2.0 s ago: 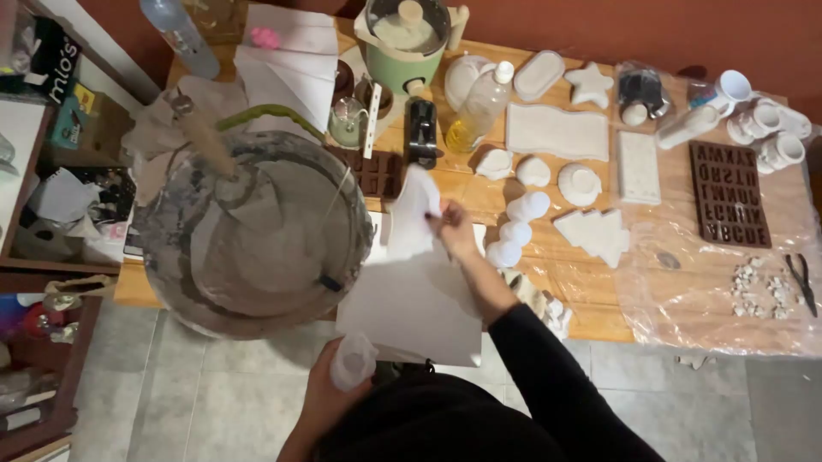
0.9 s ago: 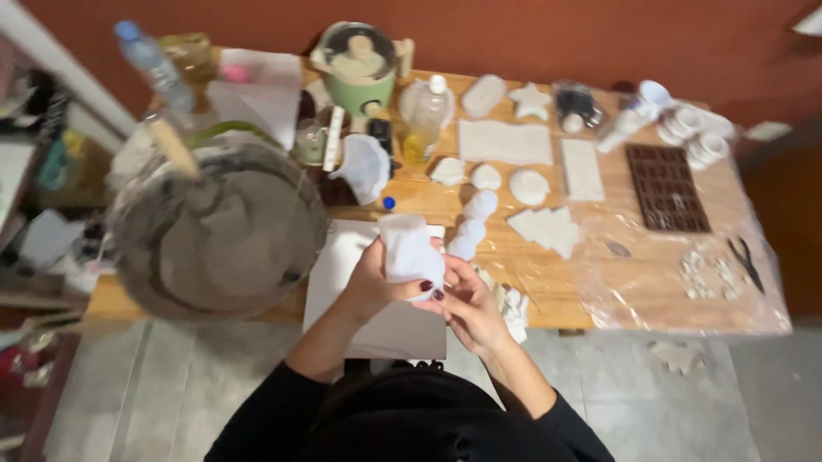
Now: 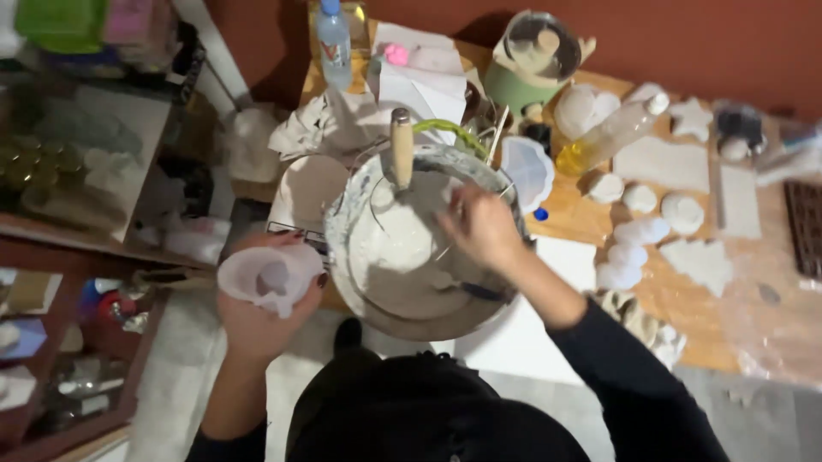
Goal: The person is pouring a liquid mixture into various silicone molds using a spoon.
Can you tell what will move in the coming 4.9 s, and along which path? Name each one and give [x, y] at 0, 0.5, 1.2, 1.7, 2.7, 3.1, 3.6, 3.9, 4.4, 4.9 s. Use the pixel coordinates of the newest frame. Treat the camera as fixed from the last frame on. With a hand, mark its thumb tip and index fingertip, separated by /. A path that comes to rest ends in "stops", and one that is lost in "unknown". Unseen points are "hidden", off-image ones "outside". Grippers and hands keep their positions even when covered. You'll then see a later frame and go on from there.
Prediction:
tall translucent silicone mold: [271, 277] [233, 210] [305, 201] [309, 196] [382, 210] [403, 220] [394, 200] [396, 198] [387, 195] [305, 199]
metal spoon with dark blue handle: [460, 286] [442, 261] [435, 212] [414, 258] [517, 240] [478, 205] [412, 199] [417, 200] [485, 200] [427, 220]
left hand: [317, 272]/[283, 231] [274, 222]/[257, 183] [331, 199]/[296, 171] [340, 190]/[300, 161] [392, 231]/[388, 177] [419, 236]/[416, 174] [409, 221]/[403, 158] [408, 219]/[402, 157] [401, 219]/[386, 153] [337, 208]/[312, 165]
right hand: [444, 213]/[455, 210] [456, 238]/[465, 231] [446, 219]/[448, 216] [418, 261]/[421, 260] [543, 250]/[548, 241] [512, 215]/[507, 218] [436, 263]/[437, 198] [451, 253]/[444, 202] [520, 232]/[511, 219] [440, 233]/[440, 224]

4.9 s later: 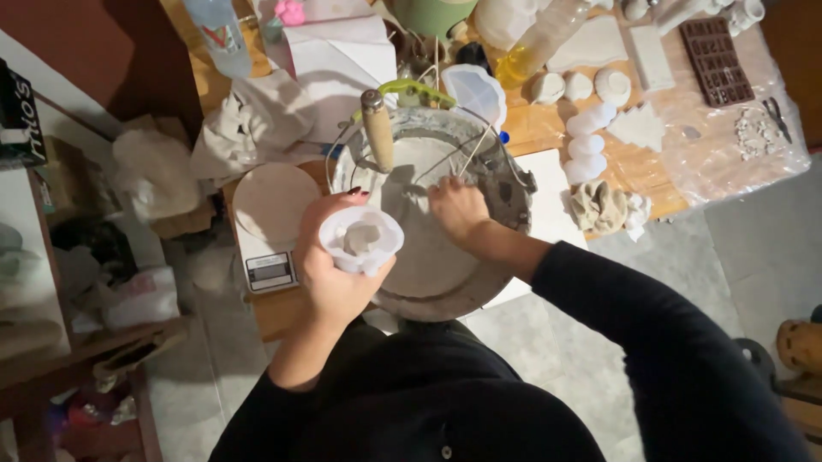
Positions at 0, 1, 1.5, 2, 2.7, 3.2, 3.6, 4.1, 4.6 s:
tall translucent silicone mold: [360, 240] [334, 235] [412, 222] [484, 224] [474, 212] [471, 207] [445, 208] [369, 219] [369, 220]
metal spoon with dark blue handle: [426, 195] [408, 233] [561, 213] [617, 186] [582, 225] [577, 206] [550, 171] [450, 196] [437, 208]
left hand: [390, 233]/[359, 203] [367, 234]/[326, 197] [427, 228]/[408, 184] [499, 235]/[492, 175] [488, 225]/[474, 159] [484, 225]/[470, 150] [459, 223]/[437, 160] [394, 220]/[358, 177] [393, 225]/[356, 182]
right hand: [445, 203]/[441, 194] [427, 238]/[424, 234] [592, 222]/[588, 221] [680, 199]/[671, 174] [659, 274]/[645, 228] [644, 229]/[635, 208] [604, 186]/[581, 179] [473, 220]/[470, 213] [468, 243]/[467, 229]

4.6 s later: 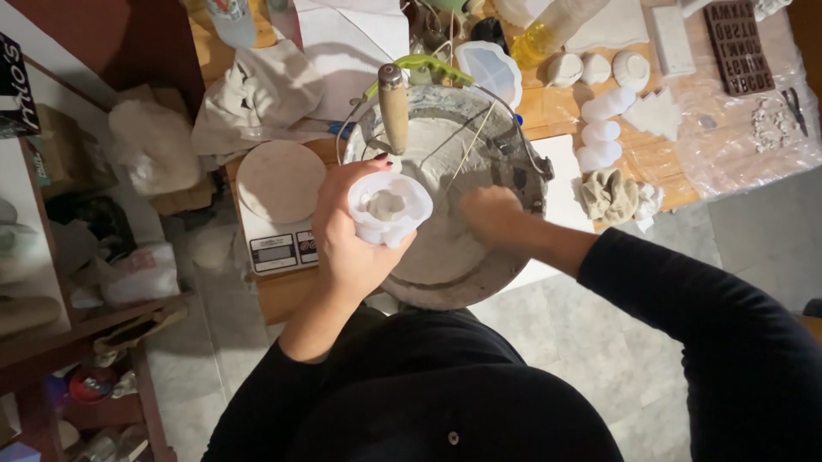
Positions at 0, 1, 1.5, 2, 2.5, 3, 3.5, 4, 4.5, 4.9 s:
tall translucent silicone mold: [389, 208] [353, 200] [436, 204] [507, 195] [504, 189] [501, 185] [490, 186] [422, 153] [567, 180] [660, 243]
metal spoon with dark blue handle: [447, 195] [420, 218] [598, 189] [618, 187] [619, 192] [611, 187] [601, 178] [520, 192] hidden hidden
left hand: [412, 213]/[378, 167] [384, 207]/[347, 162] [447, 212]/[433, 166] [526, 203]/[516, 147] [520, 199]/[506, 131] [511, 196]/[503, 125] [511, 200]/[490, 126] [454, 186]/[445, 110] [609, 212]/[598, 147] [732, 303]/[752, 227]
right hand: [477, 233]/[477, 217] [440, 224]/[433, 219] [645, 208]/[628, 188] [675, 221]/[679, 204] [682, 220]/[691, 218] [667, 217]/[682, 215] [650, 204]/[656, 184] [540, 211]/[535, 199] [517, 287]/[490, 257] [649, 247]/[618, 216]

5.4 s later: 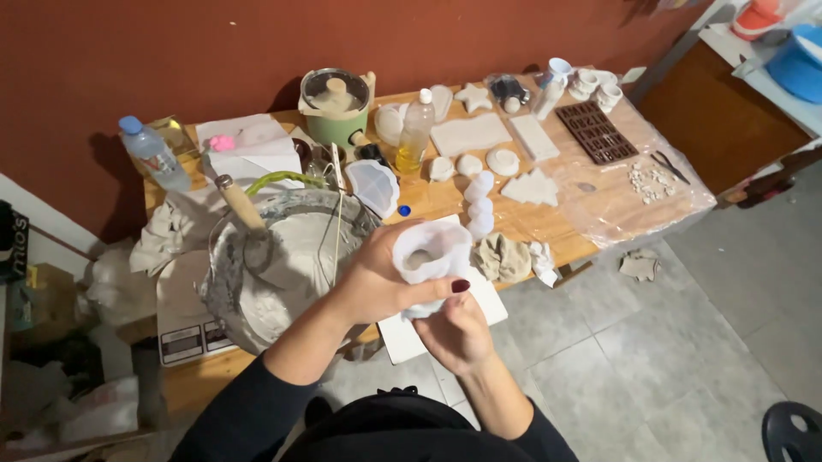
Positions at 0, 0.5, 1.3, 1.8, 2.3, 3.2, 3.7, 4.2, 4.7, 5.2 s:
tall translucent silicone mold: [432, 263] [428, 253] [404, 237] [397, 234] [398, 231] [403, 233] [398, 249] [397, 249] [407, 241] [384, 250]
left hand: [459, 290]/[457, 246] [452, 268]/[444, 236] [426, 254]/[427, 217] [412, 250]/[426, 207] [409, 239]/[429, 206] [421, 256]/[432, 212] [419, 274]/[419, 233] [404, 280]/[426, 225] [418, 254]/[406, 209] [391, 306]/[401, 232]
right hand: [461, 297]/[432, 277] [435, 292]/[430, 287] [438, 283]/[405, 265] [441, 292]/[404, 272] [426, 302]/[402, 279] [429, 295]/[408, 267] [424, 282]/[402, 246] [441, 270]/[392, 254] [424, 277]/[408, 247] [423, 282]/[398, 251]

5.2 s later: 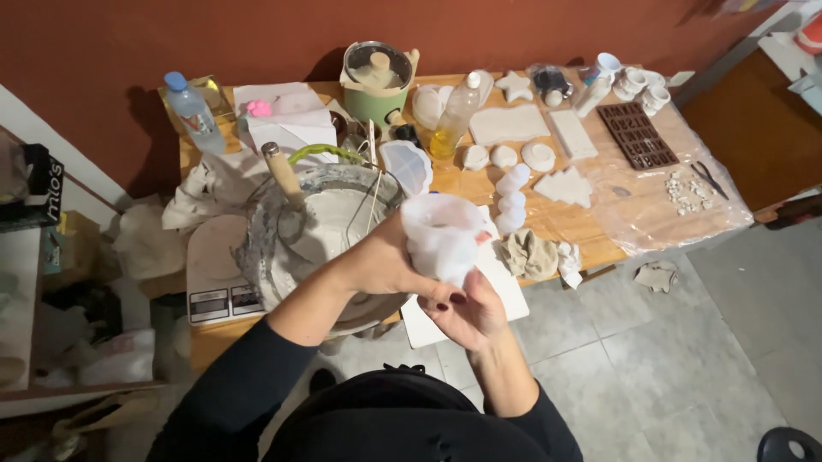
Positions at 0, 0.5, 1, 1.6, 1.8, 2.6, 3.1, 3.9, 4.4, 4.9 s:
tall translucent silicone mold: [443, 237] [267, 184] [205, 228] [214, 236] [210, 237] [202, 241] [200, 244] [202, 241] [200, 244] [193, 245]
metal spoon with dark blue handle: hidden [366, 268] [377, 281] [340, 224] [341, 210] [332, 205] [321, 207] [319, 211] [319, 204] [338, 222]
left hand: [451, 296]/[469, 222] [314, 231]/[294, 156] [243, 250]/[230, 211] [244, 251]/[229, 220] [243, 252]/[223, 216] [238, 254]/[221, 220] [232, 255]/[215, 219] stops
right hand: [476, 274]/[449, 239] [367, 222]/[359, 211] [397, 276]/[402, 265] [363, 232]/[345, 219] [367, 220]/[345, 206] [358, 205]/[345, 203] [343, 196]/[326, 190] [348, 202]/[327, 198] [347, 202]/[331, 195] [360, 211]/[343, 212]

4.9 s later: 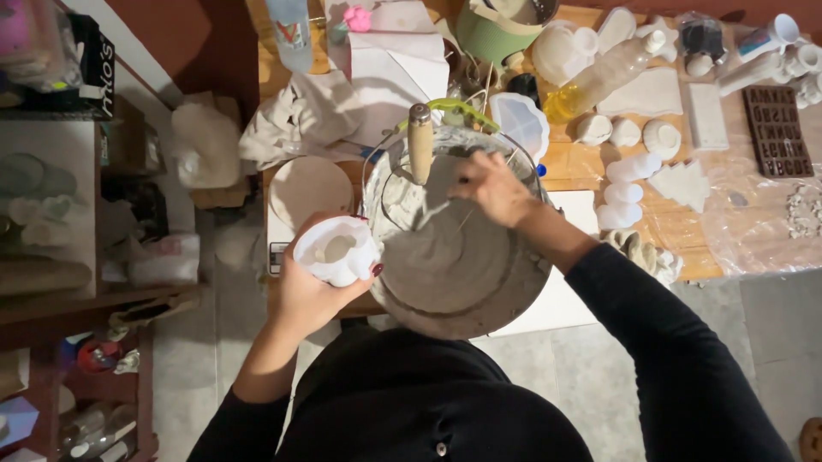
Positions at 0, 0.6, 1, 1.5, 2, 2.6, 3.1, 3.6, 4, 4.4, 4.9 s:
tall translucent silicone mold: [337, 252] [343, 251] [344, 255] [346, 256] [354, 249] [488, 263] [529, 270] [529, 275] [530, 273] [505, 260] [417, 227]
metal spoon with dark blue handle: [443, 204] [463, 199] [457, 257] [429, 256] [449, 243] [608, 249] [636, 287] [621, 296] [623, 302] [602, 259] [536, 240]
left hand: [377, 270]/[361, 228] [380, 272]/[366, 229] [380, 274]/[366, 231] [384, 278]/[369, 234] [387, 271]/[367, 223] [488, 287]/[494, 234] [522, 301]/[535, 221] [521, 310]/[547, 246] [520, 308]/[549, 246] [505, 297]/[520, 233] [435, 265]/[427, 204]
right hand: [472, 197]/[453, 195] [487, 206]/[469, 195] [476, 258]/[470, 249] [441, 272]/[439, 268] [479, 264]/[471, 261] [674, 292]/[654, 276] [718, 345]/[717, 324] [711, 346]/[714, 341] [707, 343]/[716, 347] [663, 310]/[653, 286] [565, 257]/[561, 246]

